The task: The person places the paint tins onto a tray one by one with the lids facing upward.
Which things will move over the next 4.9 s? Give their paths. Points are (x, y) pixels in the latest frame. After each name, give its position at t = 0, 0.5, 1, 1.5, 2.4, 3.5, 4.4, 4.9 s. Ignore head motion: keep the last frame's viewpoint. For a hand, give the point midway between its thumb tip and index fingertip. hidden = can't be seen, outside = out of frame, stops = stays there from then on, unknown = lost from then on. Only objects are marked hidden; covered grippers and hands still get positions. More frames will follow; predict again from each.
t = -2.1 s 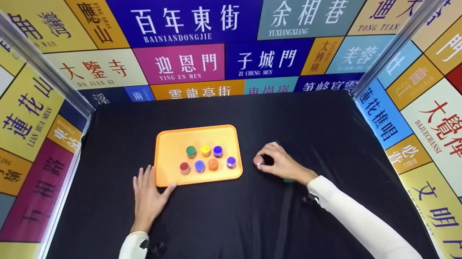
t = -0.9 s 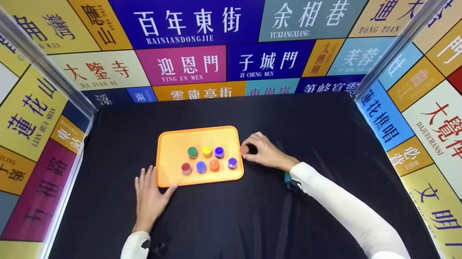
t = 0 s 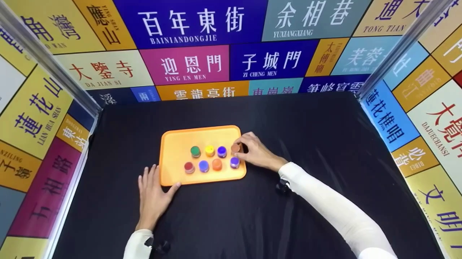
right hand: (238, 147) (238, 146) (245, 144) (261, 146) (277, 160) (290, 172) (297, 173) (299, 167)

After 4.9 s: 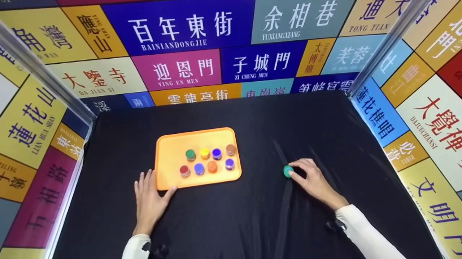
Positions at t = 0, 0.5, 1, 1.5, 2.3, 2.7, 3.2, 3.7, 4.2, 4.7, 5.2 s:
small paint tin with light green lid: (288, 172) (287, 171) (287, 171) (285, 169) (270, 158) (260, 154) (251, 150) (242, 145) (233, 139) (223, 139) (215, 141)
right hand: (293, 166) (289, 168) (289, 167) (287, 167) (272, 155) (262, 152) (252, 148) (244, 142) (236, 137) (226, 138) (218, 140)

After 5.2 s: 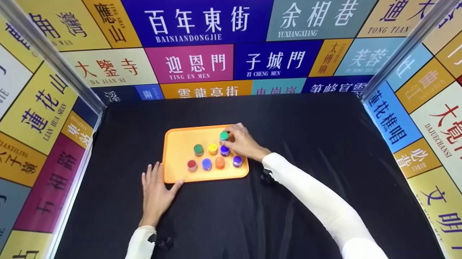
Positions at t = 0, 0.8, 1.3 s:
right hand: (227, 136) (224, 136) (242, 133)

